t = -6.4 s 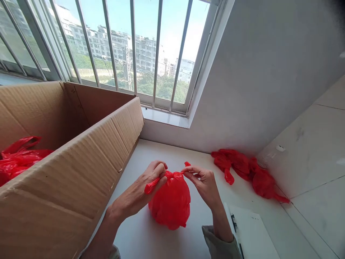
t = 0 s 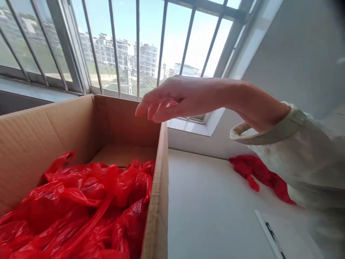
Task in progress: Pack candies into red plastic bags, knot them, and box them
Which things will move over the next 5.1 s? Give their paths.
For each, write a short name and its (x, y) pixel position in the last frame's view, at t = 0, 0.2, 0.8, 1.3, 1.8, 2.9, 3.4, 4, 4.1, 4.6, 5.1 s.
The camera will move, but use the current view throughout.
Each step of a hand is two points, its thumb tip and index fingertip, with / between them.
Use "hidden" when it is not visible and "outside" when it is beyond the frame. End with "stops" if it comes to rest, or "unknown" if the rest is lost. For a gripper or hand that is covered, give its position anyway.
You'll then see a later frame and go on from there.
red plastic bag: (244, 170) (244, 170) (249, 163) (230, 196) (214, 224) (210, 217) (209, 209) (211, 217) (213, 213) (214, 207) (219, 212)
right hand: (156, 120)/(141, 118) (264, 130)/(245, 126) (248, 168)/(249, 165) (250, 197)/(238, 196) (225, 212)/(220, 204) (218, 204)/(219, 203) (235, 203)/(236, 207) (219, 202)/(214, 203) (225, 198)/(222, 200) (237, 207)/(226, 191) (239, 191)/(239, 197)

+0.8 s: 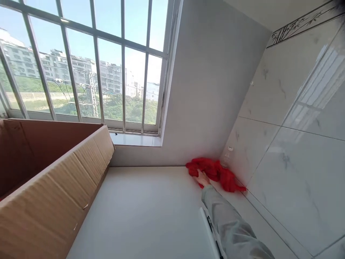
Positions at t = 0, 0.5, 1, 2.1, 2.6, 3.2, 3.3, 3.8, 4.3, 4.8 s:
red plastic bag: (195, 170) (170, 208) (153, 247) (148, 239) (147, 230) (151, 239) (151, 233) (150, 225) (153, 230) (164, 218)
right hand: (194, 174)/(196, 171) (184, 202)/(173, 205) (158, 227)/(156, 220) (152, 221)/(154, 219) (170, 214)/(171, 217) (156, 218)/(151, 220) (160, 212)/(158, 215) (167, 217)/(160, 204) (168, 200)/(170, 206) (193, 189)/(195, 184)

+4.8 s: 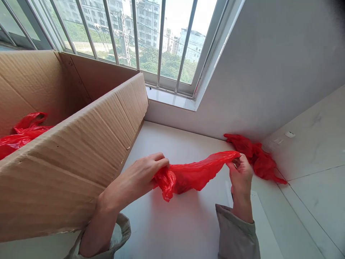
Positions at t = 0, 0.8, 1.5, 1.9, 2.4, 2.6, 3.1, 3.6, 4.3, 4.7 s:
red plastic bag: (191, 175) (180, 178) (175, 180) (183, 180) (185, 184) (185, 180) (177, 182) (179, 171) (181, 186) (180, 185)
left hand: (153, 177)/(161, 180) (159, 180)/(155, 185) (176, 202)/(183, 200) (152, 197)/(158, 180) (160, 194)/(171, 189) unknown
right hand: (226, 159)/(230, 156) (190, 179)/(194, 181) (186, 199)/(183, 199) (204, 191)/(207, 161) (209, 193)/(206, 172) (211, 186)/(209, 162) (194, 179)/(185, 174) (188, 174)/(180, 168) (191, 175)/(179, 164) (178, 175)/(173, 176)

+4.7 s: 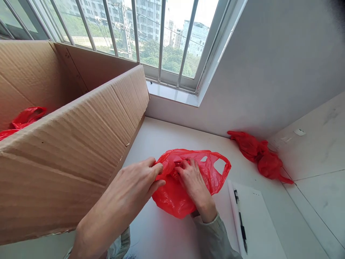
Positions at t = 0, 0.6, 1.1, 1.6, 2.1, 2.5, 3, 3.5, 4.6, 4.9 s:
red plastic bag: (181, 183) (182, 180) (180, 182) (184, 162) (186, 181) stops
dark red candy packet with gold lettering: (182, 172) (181, 170) (181, 172) (180, 165) (189, 176) (187, 176) (183, 174) (184, 175) (186, 172) (186, 172)
left hand: (162, 177)/(155, 184) (161, 172)/(153, 177) (157, 174)/(153, 177) (184, 195)/(198, 203) (184, 181)/(187, 174) (184, 182)/(185, 187) (176, 178)/(181, 178) (184, 180)/(186, 180) (182, 180)/(184, 177) (180, 180)/(183, 179)
right hand: (179, 173)/(173, 173) (184, 174)/(180, 164) (189, 174)/(179, 174) (187, 170)/(179, 167) (201, 173)/(192, 169) (192, 180)/(187, 170) (198, 174)/(197, 164) (198, 169)/(198, 174) (196, 178)/(196, 172) (194, 182)/(200, 181)

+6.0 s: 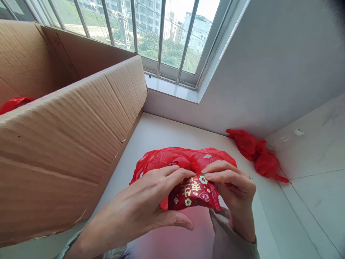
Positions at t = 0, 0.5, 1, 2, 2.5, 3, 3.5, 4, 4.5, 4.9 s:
dark red candy packet with gold lettering: (191, 193) (189, 175) (190, 178) (189, 179) (191, 181) (195, 179) (197, 175) (192, 166) (195, 171) (202, 161)
left hand: (192, 227)/(194, 180) (185, 192)/(192, 167) (192, 185)/(184, 184) (196, 182)/(193, 185) (192, 176)/(191, 183) (191, 175)/(188, 188) (189, 187)/(192, 182) (187, 178)/(189, 153) (187, 182)/(189, 157) (173, 164)/(180, 152)
right hand: (209, 178)/(205, 181) (202, 166)/(200, 177) (204, 170)/(202, 178) (198, 170)/(194, 174) (198, 169)/(195, 174) (205, 164)/(200, 170) (207, 161)/(206, 174) (211, 160)/(205, 176) (207, 170)/(217, 191) (210, 163)/(213, 180)

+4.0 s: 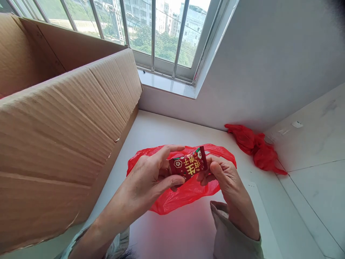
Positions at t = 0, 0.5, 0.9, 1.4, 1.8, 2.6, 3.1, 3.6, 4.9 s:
red plastic bag: (182, 183) (182, 183) (182, 183) (180, 180) (185, 180) (195, 189) (191, 170) (194, 173) (190, 181)
dark red candy packet with gold lettering: (188, 165) (191, 170) (198, 159) (184, 166) (184, 166) (184, 166) (184, 166) (184, 166) hidden
left hand: (183, 177)/(185, 151) (183, 181)/(186, 155) (167, 163)/(174, 151) (148, 165)/(165, 164) (157, 161)/(172, 164) (149, 160)/(143, 124) (148, 142)/(130, 124) (162, 182)/(166, 138) (179, 149)/(169, 153)
right hand: (208, 157)/(202, 174) (204, 168)/(214, 189) (208, 161)/(211, 177) (192, 161)/(197, 176) (213, 156)/(213, 162) (263, 166)/(288, 147) (250, 158)/(276, 137) (270, 164)/(287, 144) (223, 153)/(215, 155)

